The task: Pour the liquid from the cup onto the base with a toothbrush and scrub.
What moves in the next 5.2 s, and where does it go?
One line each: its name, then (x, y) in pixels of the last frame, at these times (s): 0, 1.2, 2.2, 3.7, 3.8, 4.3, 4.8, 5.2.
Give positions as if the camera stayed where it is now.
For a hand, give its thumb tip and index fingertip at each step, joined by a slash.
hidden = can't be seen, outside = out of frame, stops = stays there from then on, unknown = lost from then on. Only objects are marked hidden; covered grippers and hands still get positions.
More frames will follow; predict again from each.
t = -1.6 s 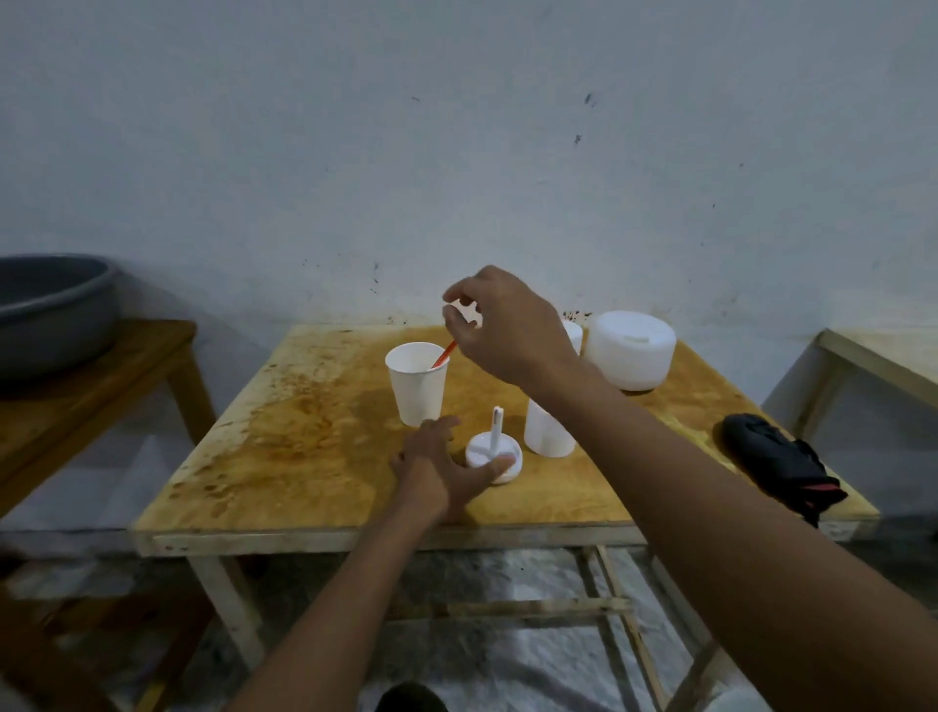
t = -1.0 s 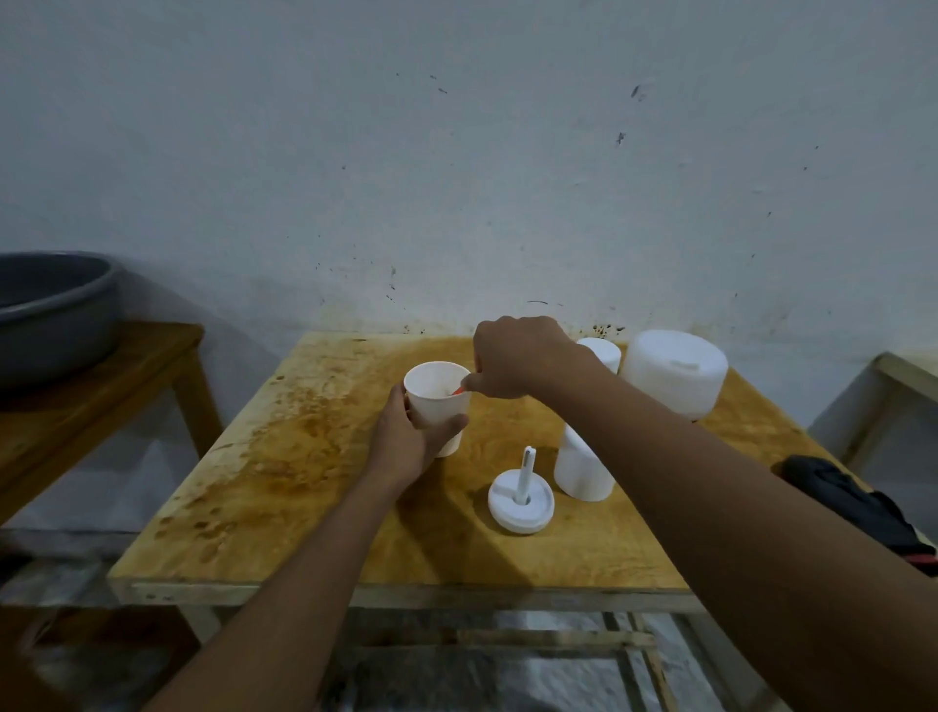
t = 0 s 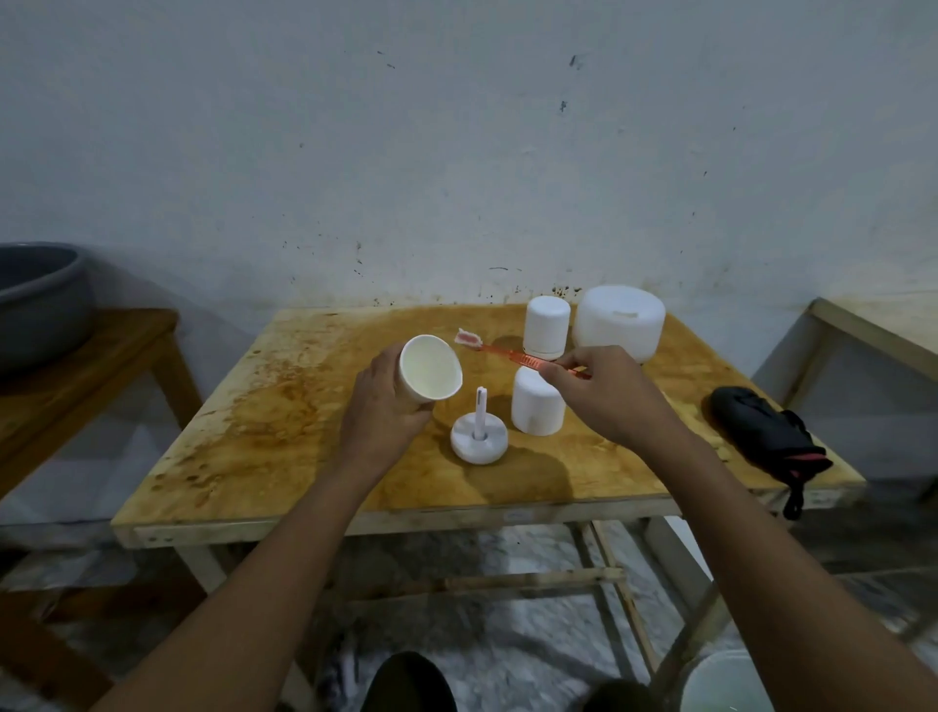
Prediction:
white paper cup: (425, 371) (442, 393) (436, 383) (393, 381) stops
orange toothbrush: (522, 358) (541, 393) (542, 399) (540, 450) stops
left hand: (437, 408)/(403, 345) (431, 432)/(430, 361) (437, 420)/(415, 352) (495, 449)/(462, 407) (495, 450)/(460, 406) (495, 450)/(462, 408) (496, 454)/(464, 410) (506, 447)/(464, 420)
right hand: (541, 357)/(546, 371) (558, 391)/(564, 407) (555, 396)/(562, 411) (578, 465)/(564, 474) (578, 466)/(565, 474) (557, 455)/(557, 478) (578, 454)/(561, 452) (568, 459)/(573, 495)

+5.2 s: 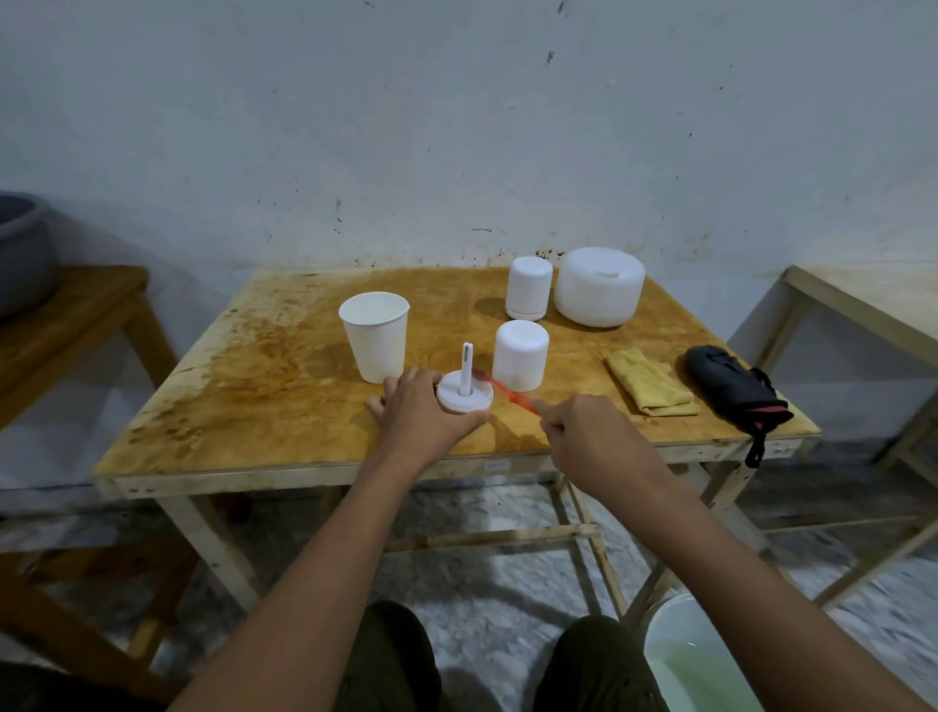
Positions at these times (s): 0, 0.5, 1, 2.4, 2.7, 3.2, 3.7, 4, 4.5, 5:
orange toothbrush: (520, 399) (520, 411) (518, 418) (518, 418) (517, 426) (524, 418) (513, 421) (510, 420) stops
left hand: (486, 401)/(446, 376) (494, 396)/(442, 378) (474, 405)/(449, 366) (496, 402)/(448, 384) (488, 411)/(452, 380) (504, 410)/(445, 388) (487, 416)/(457, 370) stops
right hand: (546, 410)/(550, 444) (547, 421)/(535, 436) (543, 432)/(534, 447) (538, 427)/(532, 442) (538, 446)/(519, 416) (545, 428)/(540, 437) (527, 426)/(509, 413) (529, 427)/(513, 406) (521, 431)/(512, 399) (520, 439)/(511, 407)

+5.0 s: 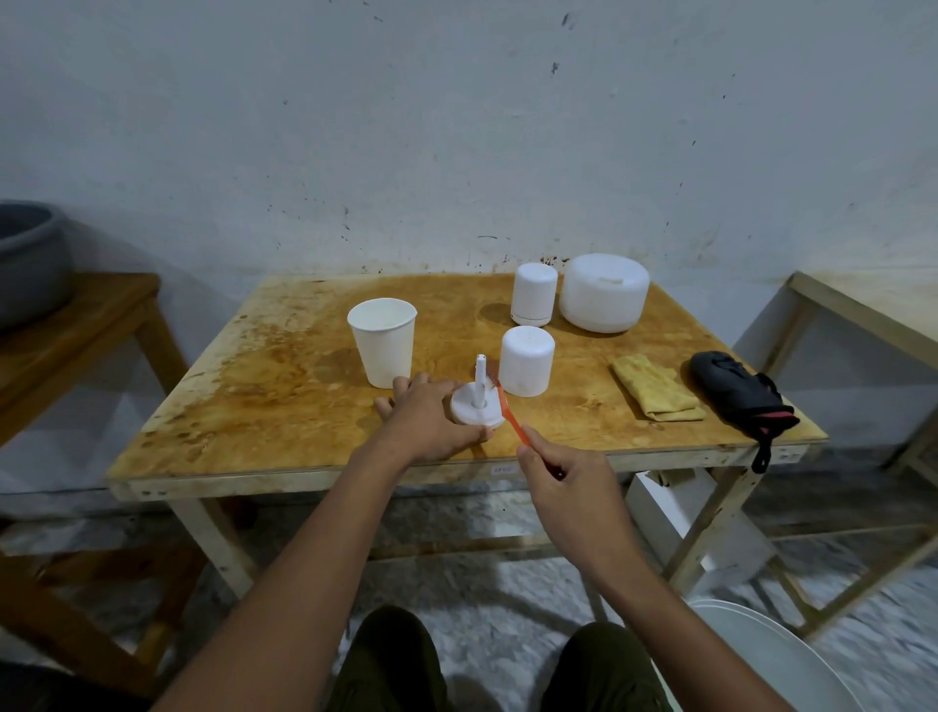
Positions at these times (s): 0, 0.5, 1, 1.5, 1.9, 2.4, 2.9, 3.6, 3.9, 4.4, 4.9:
orange toothbrush: (513, 421) (512, 400) (506, 405) (513, 395) (515, 391) (513, 399) (513, 420) (510, 428) (539, 424) (533, 410) (521, 399)
right hand: (527, 443)/(518, 411) (524, 443)/(518, 398) (536, 466)/(517, 414) (544, 452)/(523, 403) (548, 448)/(524, 401) (548, 454)/(525, 407) (545, 456)/(516, 419) (537, 445)/(515, 421) (565, 435)/(542, 413) (559, 419)/(546, 405) (547, 421)/(538, 389)

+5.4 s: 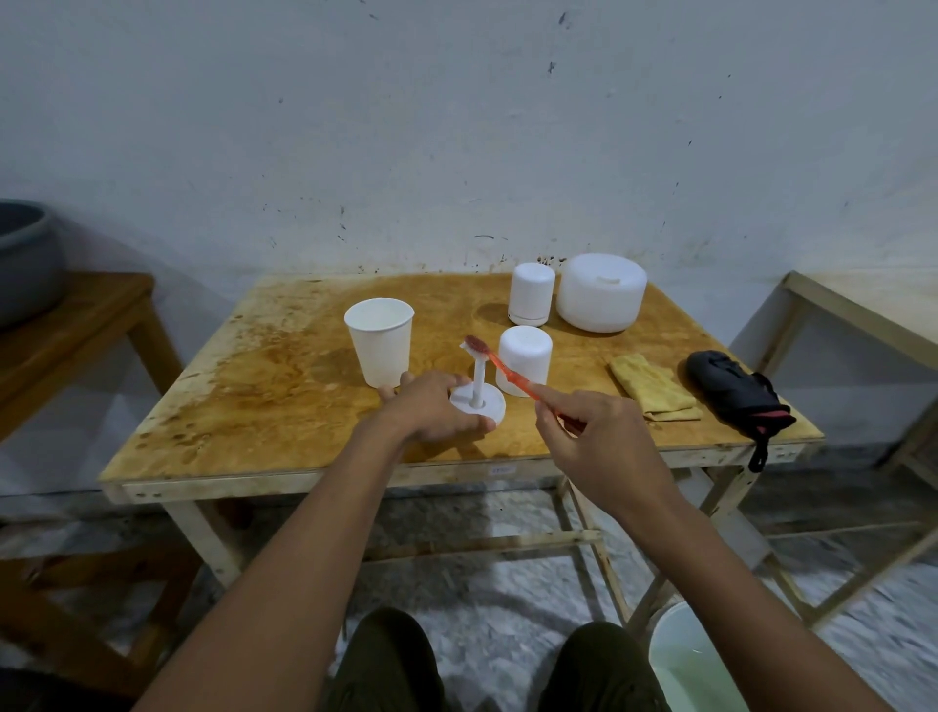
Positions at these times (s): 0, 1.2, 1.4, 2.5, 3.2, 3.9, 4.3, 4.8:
orange toothbrush: (517, 380) (516, 397) (513, 430) (501, 393) (521, 408) (481, 324) (411, 305) (408, 309)
right hand: (540, 408)/(523, 377) (535, 426)/(527, 392) (528, 456)/(526, 423) (524, 459)/(509, 409) (546, 432)/(535, 405) (505, 329)/(509, 332) (414, 273)/(422, 273) (394, 276)/(416, 279)

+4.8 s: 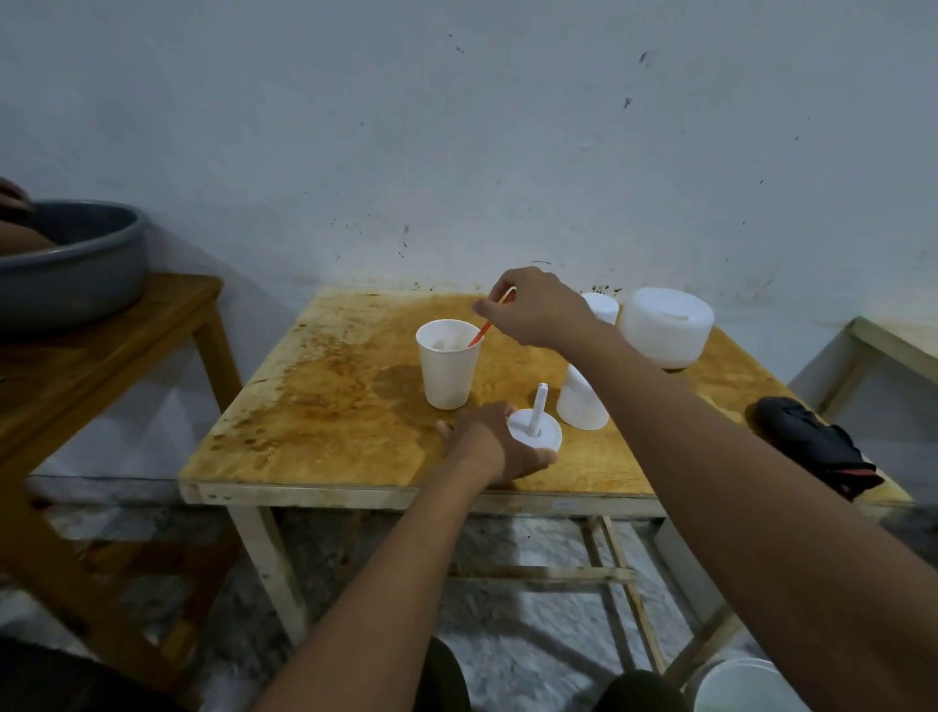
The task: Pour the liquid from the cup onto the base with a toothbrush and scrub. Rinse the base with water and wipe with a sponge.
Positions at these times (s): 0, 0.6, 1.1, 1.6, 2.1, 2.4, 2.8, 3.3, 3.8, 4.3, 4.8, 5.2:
white round base with stem: (533, 429) (533, 428) (544, 422) (680, 471) (850, 632) (866, 703) outside outside outside outside outside outside
left hand: (558, 443)/(516, 410) (556, 442)/(517, 409) (572, 445)/(534, 400) (724, 514)/(675, 448) (898, 704)/(844, 604) outside/(860, 677) outside/(721, 680) outside/(692, 711) outside/(683, 699) stops
right hand: (472, 301)/(490, 304) (576, 423)/(564, 430) (575, 425)/(563, 442) (713, 480)/(689, 483) (895, 641)/(856, 631) outside/(873, 711) outside outside outside outside outside outside

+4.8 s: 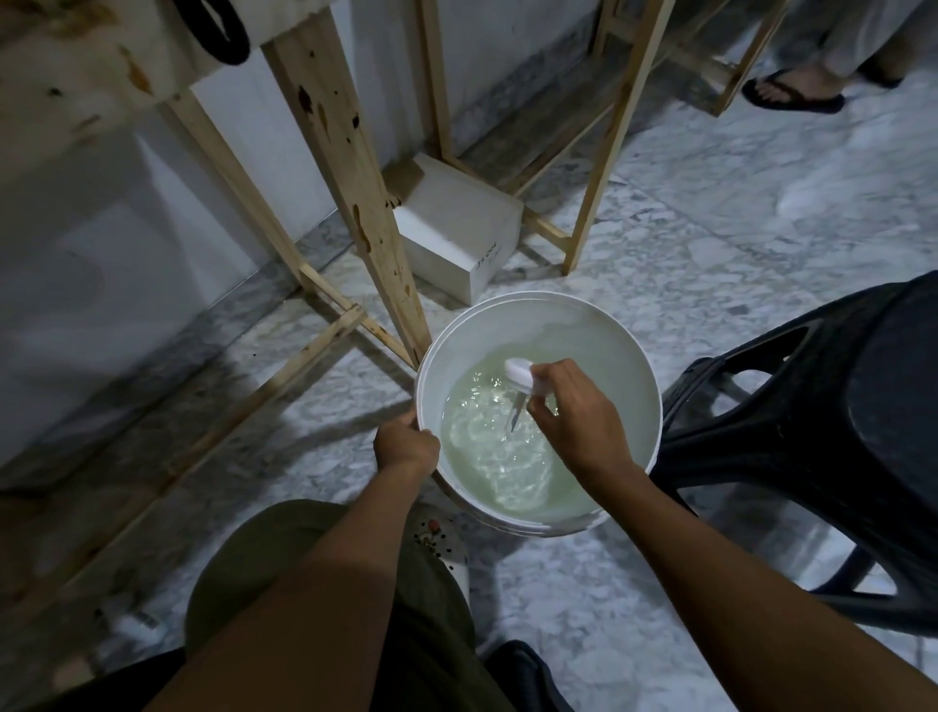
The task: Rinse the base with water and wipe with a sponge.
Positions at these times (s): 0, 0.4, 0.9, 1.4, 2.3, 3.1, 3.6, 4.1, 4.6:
white round base with stem: (525, 379) (523, 384) (523, 388) (502, 339) hidden outside outside outside outside
left hand: (426, 434)/(422, 410) (427, 434)/(421, 411) (426, 434)/(420, 411) (493, 395)/(442, 339) unknown
right hand: (537, 397)/(540, 375) (535, 399)/(543, 381) (532, 403)/(543, 388) (522, 339)/(514, 342) unknown

